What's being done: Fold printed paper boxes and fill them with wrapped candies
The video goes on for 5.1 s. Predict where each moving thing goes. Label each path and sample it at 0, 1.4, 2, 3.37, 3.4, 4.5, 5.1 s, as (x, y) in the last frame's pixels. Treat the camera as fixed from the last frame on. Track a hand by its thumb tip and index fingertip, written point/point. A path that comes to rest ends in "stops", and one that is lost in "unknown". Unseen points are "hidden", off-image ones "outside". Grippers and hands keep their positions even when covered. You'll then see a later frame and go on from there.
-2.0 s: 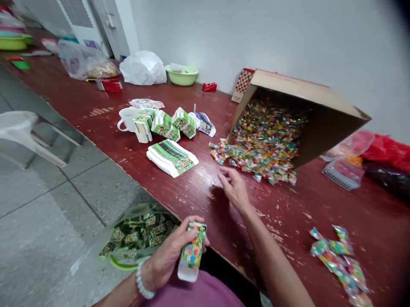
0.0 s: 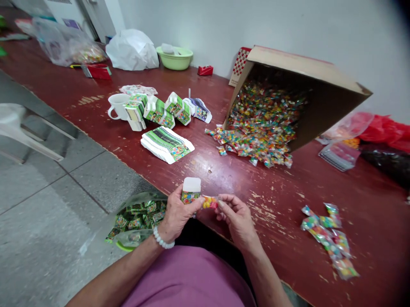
green printed paper box: (191, 196) (195, 213) (200, 229) (176, 221) (171, 220) hidden hidden
left hand: (207, 197)/(197, 192) (197, 193)/(206, 203) (203, 204)/(211, 207) (176, 199)/(187, 201) (171, 200)/(180, 202) (177, 158)/(171, 152) (178, 157)/(174, 158)
right hand: (220, 202)/(219, 198) (212, 206)/(209, 205) (212, 220)/(209, 214) (175, 243)/(188, 198) (176, 241)/(188, 199) (199, 221)/(198, 207) (204, 211)/(206, 198)

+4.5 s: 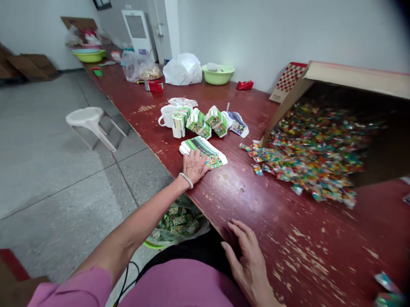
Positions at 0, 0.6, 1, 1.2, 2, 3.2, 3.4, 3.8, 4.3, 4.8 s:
green printed paper box: (211, 159) (216, 164) (235, 231) (234, 244) (246, 231) (230, 244) (233, 246) (232, 245) (231, 246) (229, 241)
left hand: (211, 168)/(206, 160) (214, 167)/(209, 168) (239, 239)/(250, 244) (238, 264)/(253, 267) (253, 246)/(247, 229) (235, 219)/(244, 243) (240, 220)/(245, 250) (239, 222)/(242, 254) (241, 227)/(241, 258) (236, 225)/(240, 219)
right hand: (229, 241)/(229, 225) (237, 233)/(239, 218) (249, 215)/(242, 206) (244, 233)/(241, 206) (253, 228)/(250, 217) (250, 237)/(246, 237) (249, 231)/(247, 232) (248, 228)/(246, 231) (246, 228)/(246, 235) (245, 215)/(240, 217)

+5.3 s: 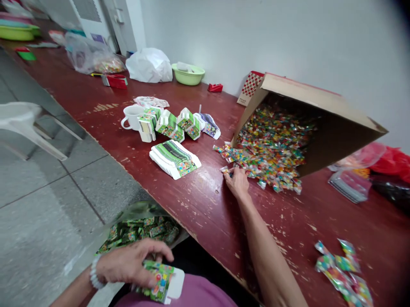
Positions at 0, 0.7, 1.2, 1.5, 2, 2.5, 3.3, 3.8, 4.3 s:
green printed paper box: (158, 281) (184, 246) (188, 251) (186, 248) (187, 252) (188, 259) (187, 255) (186, 258) (188, 260)
clear packet of colorful candies: (227, 171) (201, 238) (196, 243) hidden hidden hidden hidden hidden hidden
left hand: (156, 290)/(169, 263) (184, 264)/(190, 250) (193, 260)/(198, 243) (187, 223)/(201, 233) (194, 233)/(201, 222) (191, 226)/(204, 222) (187, 221)/(200, 218) (189, 222)/(205, 223) (188, 224)/(207, 225)
right hand: (226, 173)/(227, 173) (201, 238)/(198, 232) (209, 234)/(209, 221) (206, 245)/(205, 225) (198, 247)/(200, 231) (198, 243)/(198, 242) (198, 245)/(206, 238) (199, 245)/(201, 237) (197, 239)/(200, 244)

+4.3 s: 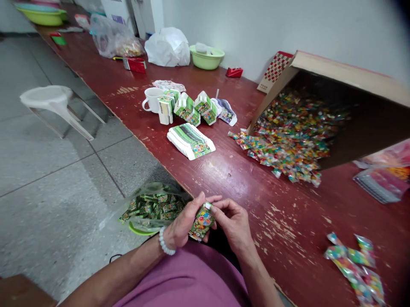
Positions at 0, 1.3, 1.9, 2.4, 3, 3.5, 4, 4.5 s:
green printed paper box: (199, 146) (199, 146) (201, 145) (213, 179) (212, 223) (220, 206) (219, 216) (214, 220)
left hand: (203, 194)/(220, 200) (150, 184)/(152, 178) (201, 155)/(197, 148) (209, 177)/(202, 174) (216, 244)/(224, 243) (230, 221)/(230, 214) (222, 210)/(223, 198) (222, 203)/(221, 197)
right hand: (211, 206)/(213, 212) (205, 217)/(209, 199) (208, 215)/(205, 204) (226, 196)/(233, 184) (217, 217)/(223, 186) (227, 206)/(223, 201) (232, 206)/(231, 203) (230, 210)/(228, 211)

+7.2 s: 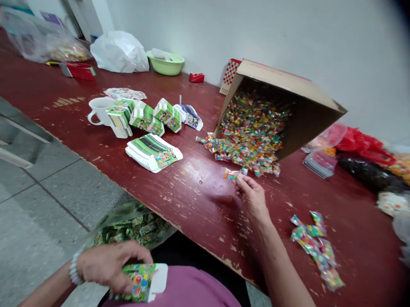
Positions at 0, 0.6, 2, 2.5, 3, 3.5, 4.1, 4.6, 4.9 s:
green printed paper box: (139, 282) (177, 239) (188, 267) (191, 269) (176, 261) (181, 250) (191, 268) (191, 271) (186, 271)
clear packet of colorful candies: (232, 175) (189, 227) hidden hidden hidden hidden hidden hidden hidden
left hand: (133, 289)/(145, 266) (180, 251)/(190, 231) (190, 235)/(202, 233) (195, 240)/(210, 235) (182, 235)/(193, 228) (188, 248)/(196, 225) (194, 238)/(207, 229) (195, 237)/(209, 231) (192, 237)/(205, 232)
right hand: (238, 177)/(235, 179) (201, 225)/(197, 222) (207, 252)/(202, 252) (200, 255)/(198, 253) (174, 281)/(182, 238) (188, 251)/(184, 234) (202, 257)/(199, 247) (200, 256)/(201, 254) (196, 260)/(193, 255)

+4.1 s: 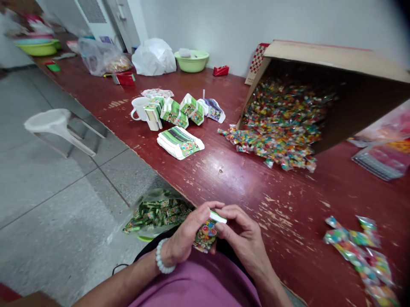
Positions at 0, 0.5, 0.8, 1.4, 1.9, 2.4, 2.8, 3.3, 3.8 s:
green printed paper box: (208, 233) (208, 236) (203, 236) (197, 227) (185, 230) (161, 216) hidden hidden hidden
green printed paper box: (188, 146) (188, 146) (188, 146) (188, 146) (188, 146) (188, 146) (188, 146) (188, 144) (202, 215)
left hand: (211, 210)/(223, 207) (212, 210)/(226, 210) (209, 211)/(222, 210) (200, 203)/(209, 201) (189, 212)/(194, 203) (165, 214)/(169, 200) (170, 163)/(168, 155) (185, 150)/(183, 148) (208, 229)/(224, 230)
right hand: (217, 226)/(215, 218) (216, 225)/(217, 225) (212, 228)/(210, 224) (196, 234)/(199, 204) (184, 239)/(183, 207) (176, 235)/(183, 201) (201, 208)/(201, 197) (205, 204)/(205, 194) (217, 196)/(214, 188)

